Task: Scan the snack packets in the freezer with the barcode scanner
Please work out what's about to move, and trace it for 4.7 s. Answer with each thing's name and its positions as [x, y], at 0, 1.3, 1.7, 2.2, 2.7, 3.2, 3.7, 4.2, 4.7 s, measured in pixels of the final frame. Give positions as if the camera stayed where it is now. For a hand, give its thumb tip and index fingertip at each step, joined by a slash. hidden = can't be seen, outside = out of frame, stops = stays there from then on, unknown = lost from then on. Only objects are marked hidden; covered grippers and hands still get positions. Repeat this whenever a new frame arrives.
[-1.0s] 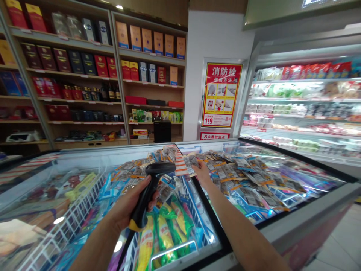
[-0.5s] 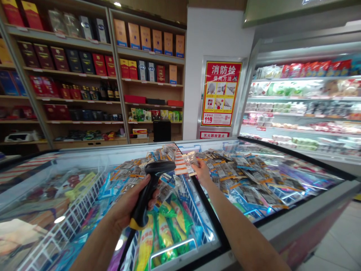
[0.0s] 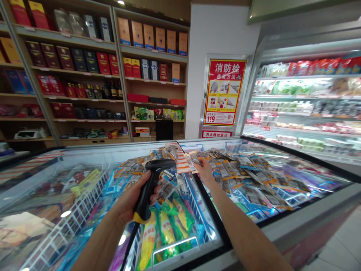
black and yellow barcode scanner: [149, 186] [141, 186] [141, 185] [147, 188] [152, 188] [153, 189] [152, 186] [143, 185] [140, 184]
blue-edged snack packet: hidden hidden [169, 181] [193, 164] [195, 164] [193, 164] [209, 155] hidden hidden
left hand: [152, 173]/[160, 182] [147, 173]/[150, 179] [146, 172]/[150, 179] [153, 175]/[158, 183] [155, 176]/[163, 181] [156, 177]/[164, 183] [155, 174]/[161, 181] [148, 173]/[154, 177] [145, 172]/[150, 178]
right hand: [195, 164]/[196, 161] [179, 175]/[184, 175] [163, 194]/[173, 182] [195, 166]/[195, 159] [197, 166]/[195, 162] [196, 166]/[194, 160] [211, 157]/[213, 149] [217, 159]/[216, 159] [179, 159]/[182, 151]

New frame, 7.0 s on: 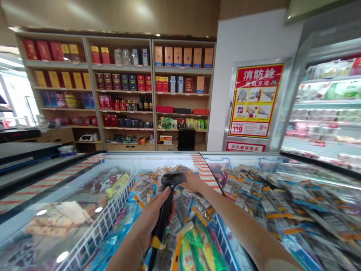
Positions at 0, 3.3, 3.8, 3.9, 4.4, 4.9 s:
black and yellow barcode scanner: [166, 205] [173, 210] [181, 215] stops
orange-edged snack packet: hidden hidden [212, 202] [213, 199] [223, 195] [223, 199]
left hand: [170, 188]/[175, 198] [174, 191]/[184, 202] [185, 197]/[192, 206] [187, 198]/[192, 208] [188, 200]/[194, 207] [189, 201]/[195, 209]
right hand: [178, 184]/[180, 177] [191, 229]/[188, 210] [216, 201]/[215, 191] [216, 201]/[215, 191] [226, 189]/[226, 183] [228, 215]/[228, 209]

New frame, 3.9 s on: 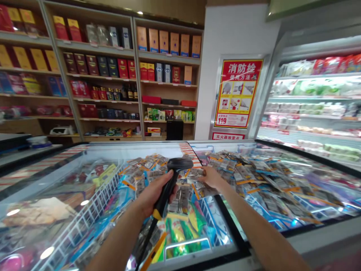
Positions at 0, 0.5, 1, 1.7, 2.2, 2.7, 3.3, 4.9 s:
orange-edged snack packet: [203, 188] [203, 188] [205, 184] [213, 163] hidden hidden hidden hidden
orange-edged snack packet: [196, 174] [204, 170] [204, 172] [203, 176] [197, 177] [210, 164] hidden [240, 161]
left hand: [173, 172]/[178, 180] [174, 173]/[180, 179] [175, 174]/[180, 180] [177, 174]/[181, 182] [177, 175]/[179, 185] [180, 178]/[184, 183] [179, 176]/[183, 185] [175, 172]/[182, 177]
right hand: [199, 178]/[199, 171] [208, 168]/[208, 163] [208, 185]/[208, 182] [218, 160]/[215, 160] [192, 169]/[191, 169] [207, 164]/[205, 158] unknown

